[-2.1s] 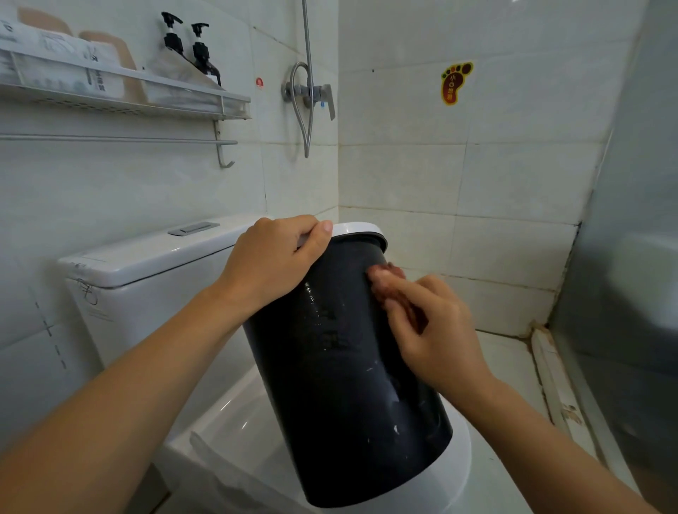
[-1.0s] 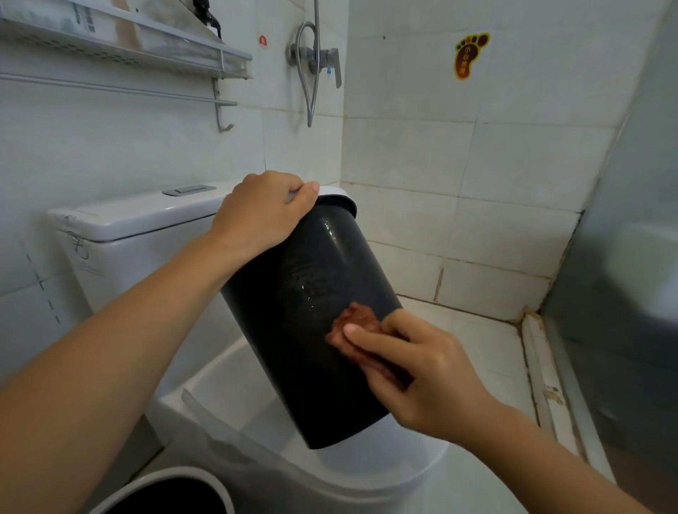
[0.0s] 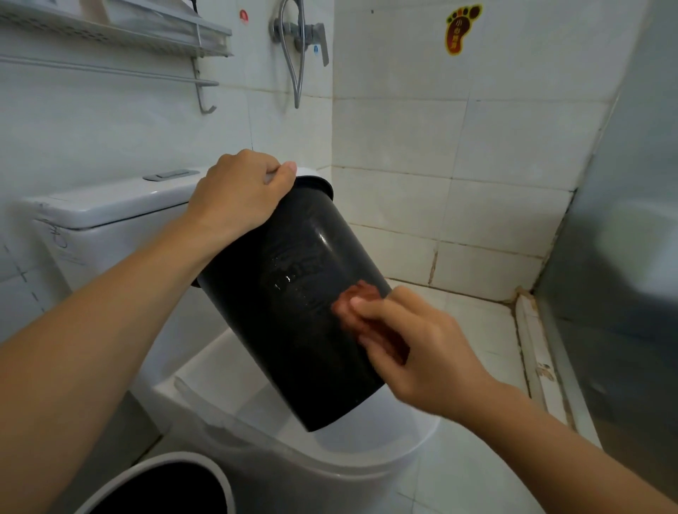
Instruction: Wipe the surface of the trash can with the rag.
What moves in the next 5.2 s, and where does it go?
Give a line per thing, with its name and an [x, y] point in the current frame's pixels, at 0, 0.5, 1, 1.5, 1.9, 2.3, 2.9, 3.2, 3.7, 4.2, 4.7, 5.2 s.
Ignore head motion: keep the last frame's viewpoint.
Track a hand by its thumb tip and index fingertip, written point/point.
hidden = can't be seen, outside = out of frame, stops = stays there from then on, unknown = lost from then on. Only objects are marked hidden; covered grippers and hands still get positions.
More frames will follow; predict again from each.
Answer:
plain black trash can with white rim: [302, 300] [305, 300] [304, 297] [312, 290] [309, 292] [307, 293] [303, 291] [301, 294] [309, 296] [300, 304] [302, 304] [305, 308]
reddish-brown rag: [362, 313] [369, 307] [312, 352] [402, 287] [394, 285] [398, 291] [307, 340] [377, 287] [417, 274] [365, 299] [323, 344] [345, 197]
left hand: [289, 158]/[262, 192] [292, 161]/[261, 195] [285, 162]/[255, 197] [296, 157]/[262, 190] [294, 158]/[262, 192] [292, 157]/[261, 192] [285, 158]/[253, 194] [284, 158]/[257, 192] [280, 161]/[257, 194] [309, 160]/[279, 186] [326, 165]/[277, 190] [311, 158]/[271, 189]
right hand: [363, 337]/[354, 303] [373, 328]/[363, 296] [330, 375]/[318, 347] [396, 297]/[391, 281] [387, 292]/[389, 263] [391, 296]/[397, 265] [328, 357]/[325, 331] [373, 303]/[386, 283] [408, 266]/[423, 251] [352, 319]/[365, 283] [334, 356]/[315, 318] [353, 210]/[341, 176]

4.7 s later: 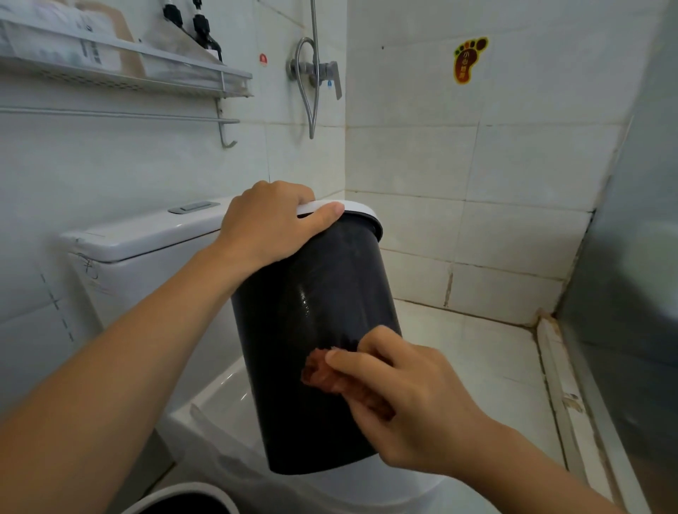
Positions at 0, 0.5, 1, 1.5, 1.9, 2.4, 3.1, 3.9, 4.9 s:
plain black trash can with white rim: [316, 336] [319, 340] [302, 327] [307, 326] [304, 327] [319, 320] [334, 329] [327, 323] [342, 335]
reddish-brown rag: [337, 378] [357, 231] [358, 392] [389, 318] [383, 339] [452, 336] [352, 328] [430, 403] [366, 297]
left hand: [338, 201]/[292, 225] [324, 195]/[287, 224] [300, 192]/[262, 224] [300, 193]/[263, 225] [300, 193]/[261, 223] [292, 189]/[252, 224] [314, 198]/[274, 230] [297, 200]/[261, 233] [335, 197]/[297, 234]
right hand: [348, 391]/[329, 352] [365, 243]/[353, 211] [379, 376]/[346, 377] [378, 325]/[374, 292] [394, 354]/[379, 318] [458, 330]/[455, 300] [374, 351]/[353, 331] [440, 420]/[415, 380] [372, 323]/[374, 284]

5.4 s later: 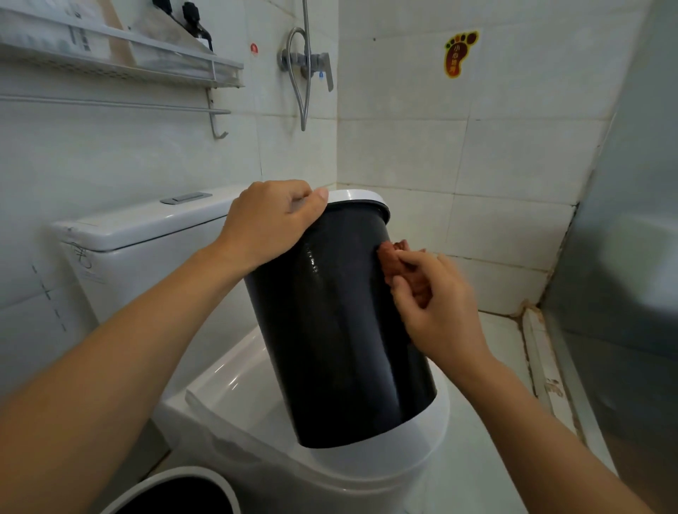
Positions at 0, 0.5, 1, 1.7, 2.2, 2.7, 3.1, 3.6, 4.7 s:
plain black trash can with white rim: [339, 318] [327, 328] [324, 328] [321, 321] [325, 326] [298, 313] [300, 314] stops
reddish-brown rag: [400, 269] [385, 284] [324, 298] [397, 281] [356, 223] [368, 344] [416, 320] [353, 354] [405, 434]
left hand: [321, 188]/[299, 223] [343, 190]/[299, 208] [347, 187]/[308, 214] [326, 192]/[302, 215] [324, 194]/[291, 215] [279, 189]/[252, 219] [279, 189]/[250, 217] [290, 189]/[268, 219] [294, 189]/[262, 218]
right hand: [397, 280]/[397, 255] [382, 298]/[385, 268] [332, 324]/[327, 291] [395, 283]/[402, 252] [371, 238]/[364, 207] [386, 348]/[362, 327] [419, 319]/[414, 299] [378, 357]/[348, 343] [409, 419]/[384, 419]

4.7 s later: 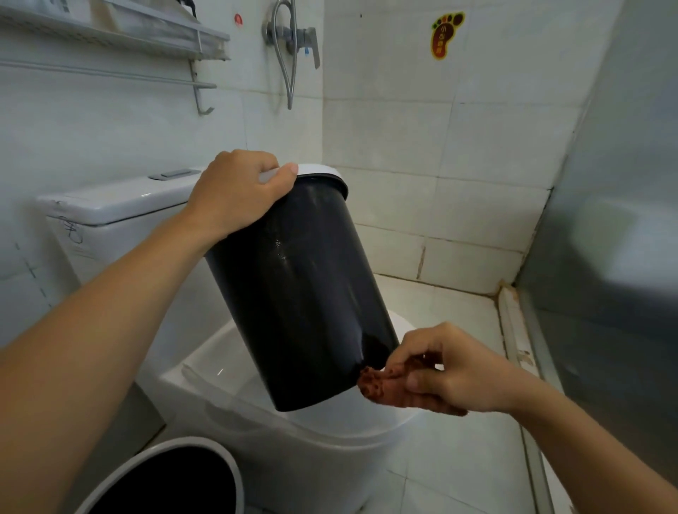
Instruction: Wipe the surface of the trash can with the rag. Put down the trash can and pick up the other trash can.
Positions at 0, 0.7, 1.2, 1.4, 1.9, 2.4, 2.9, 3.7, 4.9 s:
plain black trash can with white rim: [302, 286] [303, 319] [371, 451] [402, 484] outside outside outside outside outside
black marble-patterned trash can: [166, 485] [166, 485] [166, 485] [166, 485] [166, 485] [166, 485] [166, 485] [166, 485] outside
reddish-brown rag: [398, 388] [472, 357] [628, 411] [645, 403] outside outside [558, 451] outside [403, 512]
left hand: [292, 163]/[261, 192] [293, 164]/[261, 202] [177, 184]/[157, 230] [210, 213]/[190, 256] [582, 456]/[484, 404] outside outside outside outside
right hand: [402, 376]/[380, 376] [478, 337]/[467, 313] [632, 386]/[613, 357] [650, 388]/[631, 357] outside outside [549, 439]/[540, 429] [430, 504]/[419, 488] [396, 490]/[386, 471]

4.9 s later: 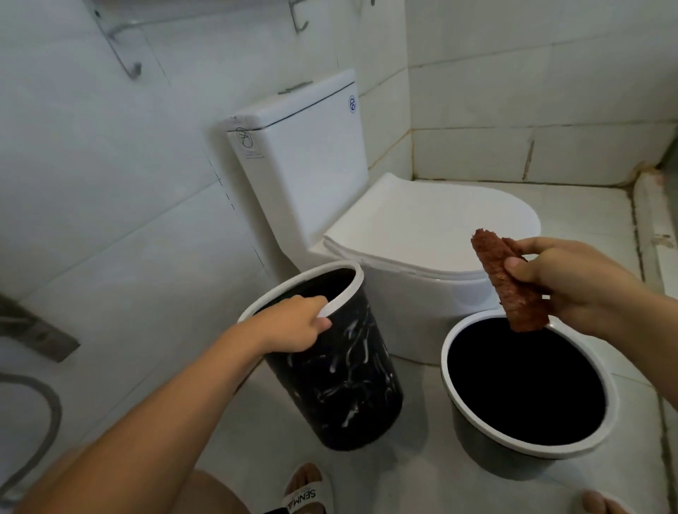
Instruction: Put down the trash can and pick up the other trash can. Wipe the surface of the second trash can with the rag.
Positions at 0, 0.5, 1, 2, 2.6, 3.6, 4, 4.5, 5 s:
black marble-patterned trash can: [328, 358] [335, 161] [452, 118] [443, 99] [448, 108] [444, 114] [442, 118] [439, 119] [438, 123]
reddish-brown rag: [510, 280] [556, 145] [560, 136] [495, 47] [478, 63] [446, 88] [451, 87] [462, 74] [485, 71]
left hand: [328, 321]/[313, 325] [295, 117]/[292, 131] [421, 73]/[421, 80] [436, 31]/[408, 64] [463, 17]/[440, 54] [466, 24]/[459, 50] [466, 22]/[460, 50] [464, 23]/[459, 51] [461, 24]/[445, 60]
right hand: [503, 268]/[495, 255] [554, 130]/[544, 114] [561, 118]/[567, 101] [499, 56]/[495, 32] [476, 81]/[480, 52] [450, 102]/[450, 72] [452, 102]/[454, 71] [459, 85]/[462, 60] [484, 81]/[486, 54]

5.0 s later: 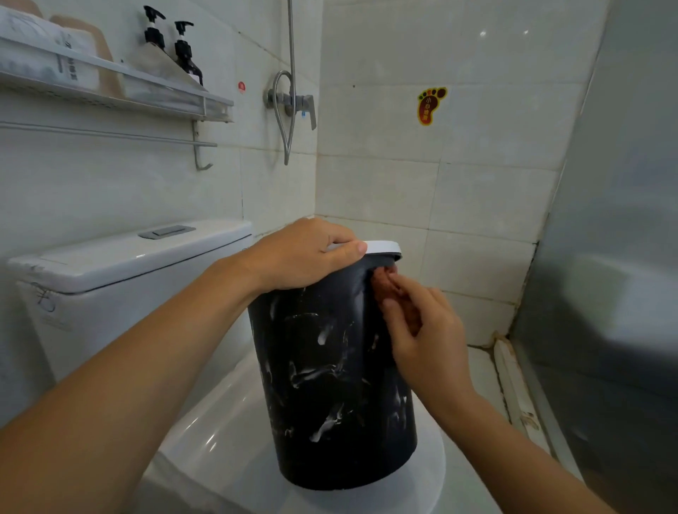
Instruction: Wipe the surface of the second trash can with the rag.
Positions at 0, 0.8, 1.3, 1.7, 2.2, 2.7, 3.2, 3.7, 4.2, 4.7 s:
black marble-patterned trash can: [334, 366] [332, 361] [338, 360] [336, 358] [339, 362] [338, 363] [331, 355] [324, 348] stops
reddish-brown rag: [390, 293] [394, 328] [351, 335] [354, 351] [360, 336] [366, 345] [368, 380] [370, 391] [366, 403] [359, 391]
left hand: [366, 242]/[347, 265] [367, 243]/[340, 261] [375, 242]/[358, 262] [379, 239]/[356, 261] [381, 235]/[366, 258] [383, 235]/[354, 260] [373, 228]/[351, 258] [356, 223]/[329, 249] [354, 223]/[325, 247] [351, 221]/[324, 247]
right hand: [388, 304]/[390, 274] [389, 339]/[390, 309] [358, 351]/[351, 318] [360, 370]/[348, 342] [367, 352]/[360, 320] [372, 361]/[364, 331] [368, 398]/[363, 365] [373, 414]/[364, 381] [367, 423]/[359, 390] [363, 414]/[353, 380]

